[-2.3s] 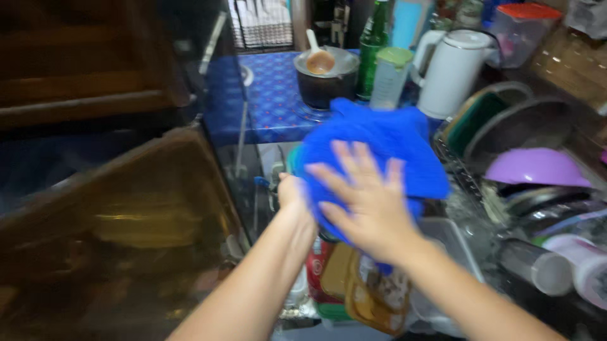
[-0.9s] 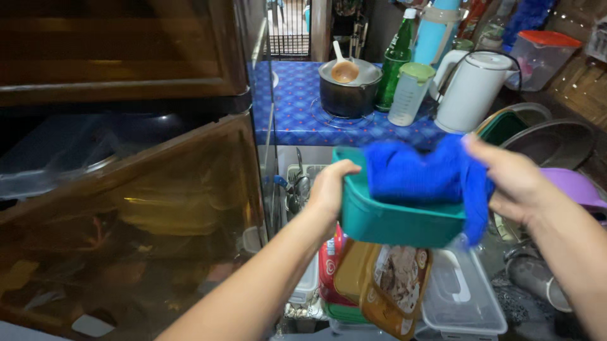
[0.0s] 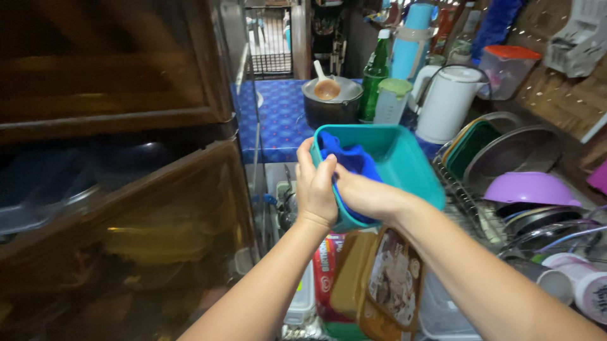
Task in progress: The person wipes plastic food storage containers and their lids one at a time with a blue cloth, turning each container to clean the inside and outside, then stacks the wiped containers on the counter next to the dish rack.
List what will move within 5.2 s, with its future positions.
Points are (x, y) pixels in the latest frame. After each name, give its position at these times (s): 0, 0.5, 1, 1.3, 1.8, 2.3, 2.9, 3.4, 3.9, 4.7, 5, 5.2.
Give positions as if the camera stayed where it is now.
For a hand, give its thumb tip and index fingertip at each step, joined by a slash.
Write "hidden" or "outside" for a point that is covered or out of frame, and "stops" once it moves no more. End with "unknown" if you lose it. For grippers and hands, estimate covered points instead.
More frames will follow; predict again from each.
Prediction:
blue cloth: (349, 170) (372, 166) (364, 200) (352, 231) (356, 239) (388, 241) (361, 264) (346, 238) (380, 212) (378, 239) (400, 214) (427, 153)
teal plastic container: (379, 172) (368, 171) (351, 167) (354, 174) (363, 185) (381, 196) (348, 190) (340, 185) (370, 183) (396, 198) (403, 209) (408, 217)
left hand: (331, 159)/(314, 140) (358, 158)/(334, 127) (335, 160)/(318, 122) (335, 164)/(319, 122) (337, 170)/(323, 133) (352, 172)/(308, 174) (330, 177)/(313, 193) (307, 141)/(330, 163) (327, 153)/(328, 163) (347, 161)/(344, 176) (375, 166)/(349, 159) (407, 179)/(386, 192)
right hand: (332, 171)/(324, 166) (364, 145)/(345, 148) (354, 218)/(347, 208) (359, 205)/(344, 239) (332, 276)/(353, 250) (358, 240)/(380, 238) (348, 268)/(357, 282) (337, 267)/(341, 253) (372, 249)/(375, 227) (381, 232)/(375, 237) (418, 213)/(422, 208) (424, 166)/(437, 190)

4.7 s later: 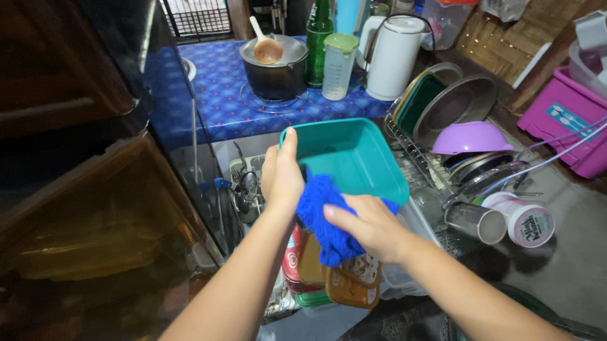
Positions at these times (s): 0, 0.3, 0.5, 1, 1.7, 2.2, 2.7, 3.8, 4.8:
blue cloth: (330, 216) (349, 186) (372, 111) (396, 107) (333, 181) (401, 157) (397, 179) (335, 184) (407, 177)
teal plastic container: (346, 166) (354, 177) (359, 185) (322, 165) (332, 204) (353, 167) (354, 186) (360, 168) (349, 172)
left hand: (287, 134)/(289, 149) (319, 135)/(291, 130) (351, 148)/(333, 164) (251, 127)/(259, 160) (276, 152)/(300, 148) (288, 126)/(316, 137) (311, 156)/(315, 158) (309, 154)/(304, 137) (324, 158)/(306, 133)
right hand: (331, 210)/(327, 213) (367, 184)/(372, 177) (370, 128)/(386, 150) (398, 112)/(376, 122) (321, 159)/(326, 131) (424, 115)/(399, 122) (414, 135)/(402, 150) (318, 172)/(314, 172) (405, 150)/(398, 153)

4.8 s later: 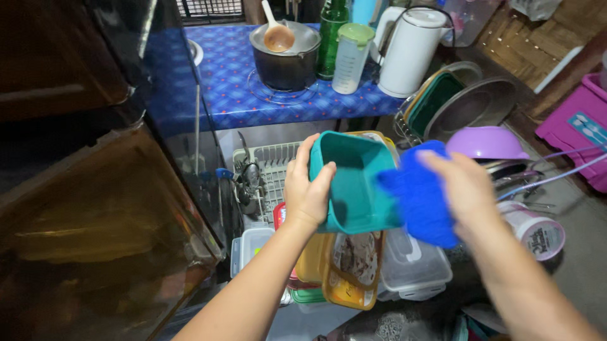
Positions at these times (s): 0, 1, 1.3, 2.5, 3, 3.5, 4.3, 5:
blue cloth: (420, 192) (364, 237) (366, 252) (431, 246) stops
teal plastic container: (358, 183) (357, 179) (353, 182) (276, 191) (276, 200) (305, 208) (293, 202) (273, 207)
brown Double Dutch ice cream lid: (356, 256) (356, 256) (356, 256) (356, 256) (360, 228) (412, 231) (407, 220) (357, 164)
yellow mango ice cream lid: (349, 288) (349, 288) (349, 288) (349, 288) (349, 288) (349, 288) (350, 286) (361, 240)
left hand: (333, 167)/(315, 137) (331, 165)/(315, 126) (321, 167)/(306, 133) (252, 198)/(214, 180) (258, 202)/(217, 185) (292, 212)/(253, 191) (281, 209)/(241, 194) (260, 211)/(218, 198)
right hand: (421, 165)/(413, 166) (350, 208)/(341, 207) (361, 204)/(355, 218) (347, 247)/(357, 213) (357, 254)/(355, 231) (436, 248)/(446, 234) (410, 263)/(390, 261) (389, 186)/(376, 186)

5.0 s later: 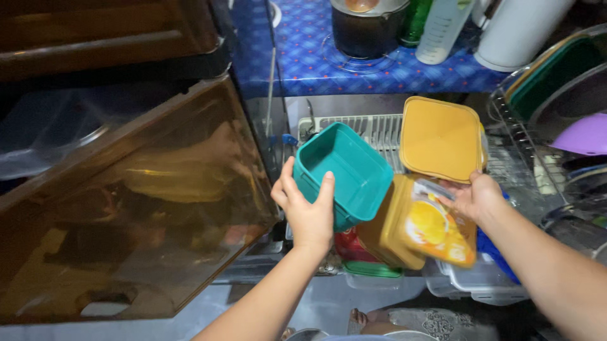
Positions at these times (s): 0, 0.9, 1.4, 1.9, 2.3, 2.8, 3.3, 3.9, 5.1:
teal plastic container: (343, 174) (347, 167) (352, 196) (401, 228) (401, 218) (397, 200) (404, 198) (415, 197) (436, 158)
brown Double Dutch ice cream lid: (440, 140) (455, 157) (408, 177) (409, 191) (412, 186) (406, 185) (418, 184) (426, 213) (453, 140)
yellow mango ice cream lid: (438, 225) (462, 278) (462, 278) (462, 278) (462, 278) (462, 278) (462, 278) hidden hidden
left hand: (329, 176)/(287, 158) (322, 169)/(285, 159) (318, 164)/(325, 147) (329, 160)/(358, 146) (354, 148)/(343, 139) (355, 139)/(359, 132) (368, 152)/(363, 160) (378, 135)/(368, 158) (401, 121)/(381, 143)
right hand: (471, 171)/(454, 169) (492, 184)/(488, 181) (485, 219)/(476, 201) (473, 193)/(479, 170) (484, 190)/(470, 182) (474, 181)/(469, 173) (486, 174)/(471, 161) (502, 161)/(474, 156) (457, 178)/(457, 166)

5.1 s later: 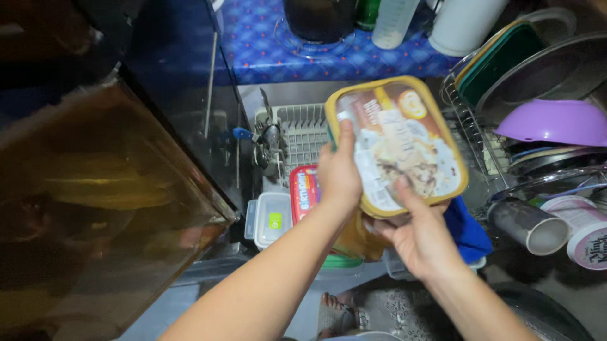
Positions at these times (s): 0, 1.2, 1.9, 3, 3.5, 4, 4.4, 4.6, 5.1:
blue cloth: (465, 232) (465, 232) (465, 232) (465, 232) (437, 213) (413, 160) (353, 182) (350, 190) (299, 203)
teal plastic container: (384, 161) (427, 159) stops
brown Double Dutch ice cream lid: (396, 145) (415, 120) stops
yellow mango ice cream lid: hidden (395, 214) (414, 175) (328, 237) stops
golden yellow plastic tub: (362, 237) (347, 207) (288, 153) (389, 164) (345, 173) (334, 183) (344, 199) (329, 206) (321, 215)
left hand: (347, 123)/(332, 144) (356, 236)/(308, 207) (290, 169)/(261, 153) (350, 194)/(301, 156) (289, 178)/(315, 178) (292, 165)/(293, 164) (287, 169)/(293, 169) (284, 179)/(280, 176) (268, 184)/(265, 180)
right hand: (403, 184)/(406, 169) (388, 187)/(385, 162) (432, 175)/(439, 168) (440, 182)/(437, 166) (423, 221)/(432, 193) (458, 140)/(454, 126) (313, 198)/(313, 161) (312, 180)/(326, 160) (283, 197)/(274, 183)

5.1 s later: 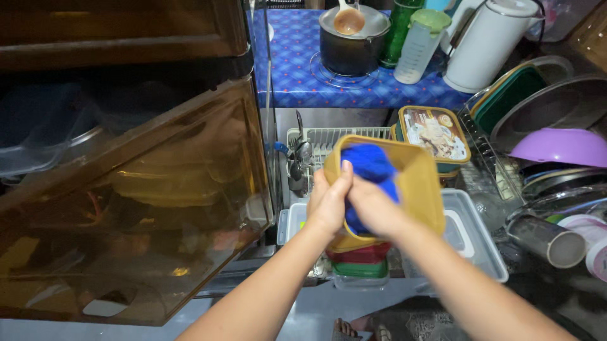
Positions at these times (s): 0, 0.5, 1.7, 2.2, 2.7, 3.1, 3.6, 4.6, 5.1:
blue cloth: (370, 180) (394, 182) (445, 197) (442, 200) (440, 184) (447, 188) (481, 177) (543, 171) (513, 203)
golden yellow plastic tub: (387, 189) (385, 188) (408, 167) (403, 166) (412, 136) (409, 146) (427, 135) (405, 144) (474, 203)
left hand: (347, 165)/(333, 170) (350, 167)/(335, 167) (373, 142)/(353, 142) (379, 132)/(360, 137) (405, 140)/(369, 139) (383, 127)/(356, 141) (404, 134)/(353, 125) (359, 114)/(345, 137) (388, 140)/(357, 169)
right hand: (349, 182)/(335, 175) (368, 163)/(359, 161) (400, 197)/(387, 203) (404, 246)/(394, 211) (388, 208)/(394, 189) (370, 255)/(373, 206) (419, 197)/(410, 179) (469, 165)/(444, 170) (443, 130)/(453, 156)

